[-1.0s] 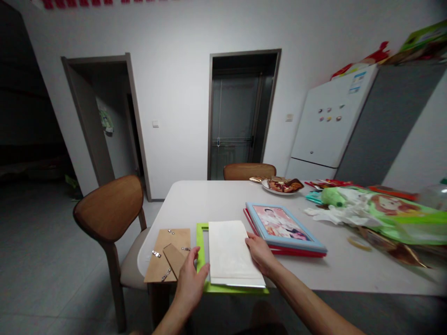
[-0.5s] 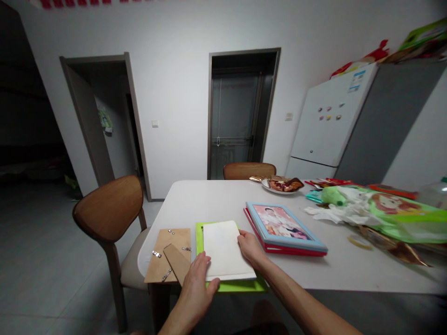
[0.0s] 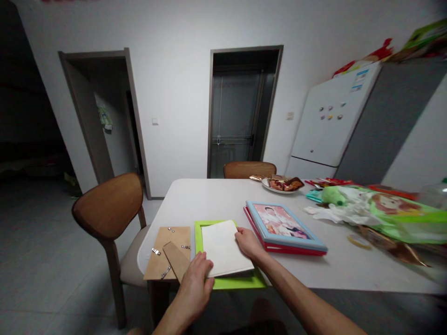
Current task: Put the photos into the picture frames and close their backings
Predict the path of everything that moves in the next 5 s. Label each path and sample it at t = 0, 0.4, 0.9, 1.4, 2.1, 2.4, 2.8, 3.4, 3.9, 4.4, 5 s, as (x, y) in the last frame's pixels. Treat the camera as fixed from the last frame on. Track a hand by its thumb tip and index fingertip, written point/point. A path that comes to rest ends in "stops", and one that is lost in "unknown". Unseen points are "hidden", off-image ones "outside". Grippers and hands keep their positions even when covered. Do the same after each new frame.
brown frame backing with stand: (169, 253) (169, 253) (169, 253) (169, 253) (169, 253) (172, 253) (173, 253) (183, 240) (226, 251) (219, 252) (219, 250)
left hand: (209, 279)/(215, 265) (209, 281)/(210, 259) (209, 282)/(210, 256) (210, 282)/(212, 260) (184, 290)/(188, 257) (158, 281)/(159, 257) (157, 280)/(159, 259) (174, 265)/(174, 249) (219, 279)/(220, 272) (223, 297)/(219, 276) (219, 292)/(217, 266)
right hand: (238, 234)/(230, 232) (239, 237)/(230, 233) (240, 235)/(231, 232) (238, 237)/(234, 238) (230, 242)/(229, 232) (209, 239)/(211, 229) (210, 241)/(215, 236) (196, 259)/(190, 241) (244, 271)/(234, 259) (237, 273)/(227, 258) (237, 248)/(235, 252)

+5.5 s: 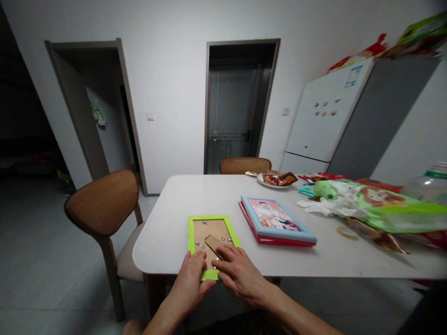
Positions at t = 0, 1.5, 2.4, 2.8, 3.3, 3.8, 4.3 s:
lime green picture frame: (213, 246) (215, 249) (215, 232) (243, 207) (279, 211) (250, 207) (211, 196)
photo of a woman in a yellow dress: hidden hidden hidden (247, 206) (279, 208) (250, 204) (211, 194)
brown frame backing with stand: (213, 244) (215, 247) (216, 230) hidden hidden hidden hidden
light blue picture frame: (274, 216) (274, 216) (274, 216) (274, 216) (274, 216) (252, 218) (211, 207)
red picture frame: (277, 241) (277, 241) (277, 241) (277, 241) (277, 241) (249, 232) (212, 216)
left hand: (210, 283)/(211, 257) (210, 288)/(208, 259) (211, 261)/(214, 246) (250, 218)/(234, 203) (270, 224)/(263, 217) (232, 230)/(227, 212) (196, 216)/(195, 203)
right hand: (221, 274)/(213, 267) (208, 226)/(207, 228) (240, 219)/(234, 218) (255, 214)/(248, 211) (294, 208)/(286, 204) (268, 214)/(261, 209) (226, 199)/(221, 198)

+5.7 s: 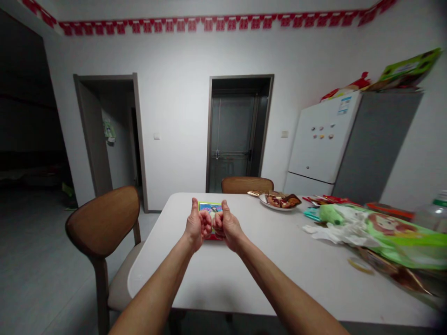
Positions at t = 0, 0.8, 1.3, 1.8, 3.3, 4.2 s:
lime green picture frame: (211, 212) (217, 234) (222, 281) (220, 285) (218, 283) (219, 281)
photo of a woman in a yellow dress: (212, 213) (217, 233) hidden hidden hidden hidden
left hand: (193, 198)/(207, 221) (207, 236)/(207, 234) (233, 327)/(244, 295) outside/(237, 309) outside/(211, 299) (206, 327)/(211, 292)
right hand: (223, 200)/(221, 224) (213, 258)/(210, 247) (238, 263)/(242, 247) (242, 277)/(237, 257) (201, 275)/(201, 276) (216, 271)/(209, 260)

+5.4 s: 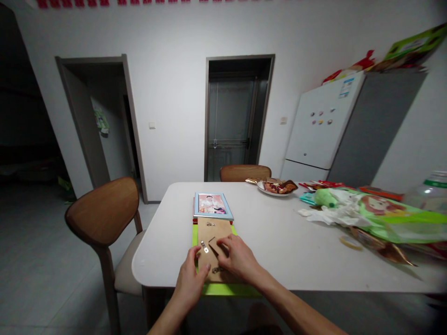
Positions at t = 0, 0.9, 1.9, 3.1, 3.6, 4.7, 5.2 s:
lime green picture frame: (223, 270) (226, 257) (233, 261) stops
photo of a woman in a yellow dress: hidden (225, 255) (195, 258) (205, 239) (234, 254) (231, 258) (231, 258)
brown frame backing with stand: (216, 248) (173, 261) (165, 260) (165, 260) (165, 260) (170, 261) (177, 252)
left hand: (207, 266)/(203, 249) (164, 258)/(162, 246) (175, 268)/(173, 253) (199, 245)/(203, 240) (220, 289)/(214, 262) (159, 302)/(163, 264) (166, 279)/(167, 260)
right hand: (222, 256)/(217, 247) (244, 248)/(243, 234) (249, 251)/(246, 243) (217, 236)/(210, 234) (243, 244)/(233, 236) (193, 261)/(192, 252) (183, 275)/(180, 251)

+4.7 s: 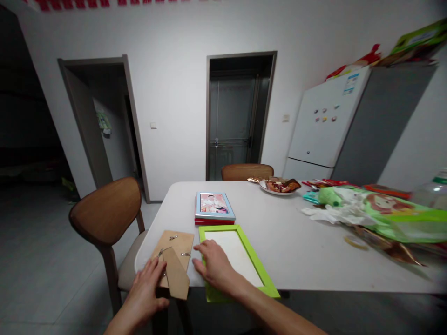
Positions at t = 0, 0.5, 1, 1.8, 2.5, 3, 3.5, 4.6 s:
lime green picture frame: (234, 260) (234, 260) (234, 260) (221, 256) stops
brown frame backing with stand: (172, 260) (179, 251) (229, 258) (221, 254) stops
left hand: (161, 300)/(165, 263) (168, 278)/(169, 259) (225, 285)/(226, 276) (219, 300)/(219, 275) (215, 297)/(215, 267) (214, 299)/(214, 266) (214, 298)/(215, 266) (210, 301)/(213, 268)
right hand: (195, 260)/(193, 251) (185, 274)/(182, 250) (252, 273)/(238, 260) (241, 274)/(227, 260) (237, 250)/(234, 253) (241, 252)/(235, 252) (229, 279)/(227, 284) (211, 252)/(209, 255)

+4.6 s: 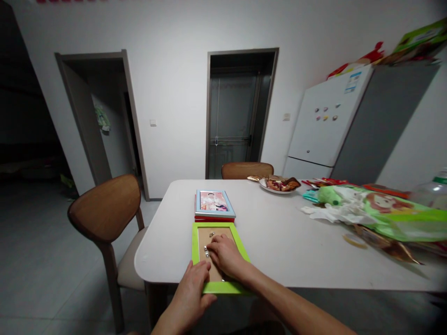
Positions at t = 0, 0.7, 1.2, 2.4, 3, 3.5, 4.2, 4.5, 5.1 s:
lime green picture frame: (219, 256) (220, 256) (220, 258) (219, 260) (219, 260) (222, 261) (229, 248) (272, 258) (281, 238)
photo of a woman in a yellow dress: hidden hidden hidden hidden hidden hidden (229, 246) (271, 256) (281, 236)
left hand: (210, 299)/(213, 266) (211, 299)/(214, 271) (210, 300)/(213, 270) (210, 307)/(212, 270) (210, 309)/(210, 272) (221, 305)/(231, 284) (212, 273)/(199, 246) (257, 299)/(251, 263) (271, 263)/(266, 249)
right hand: (211, 250)/(209, 253) (202, 253)/(202, 259) (203, 253)/(201, 259) (211, 236)/(209, 239) (212, 228)/(213, 227) (241, 230)/(239, 229) (248, 237)/(252, 226) (288, 247)/(286, 236) (294, 230)/(291, 223)

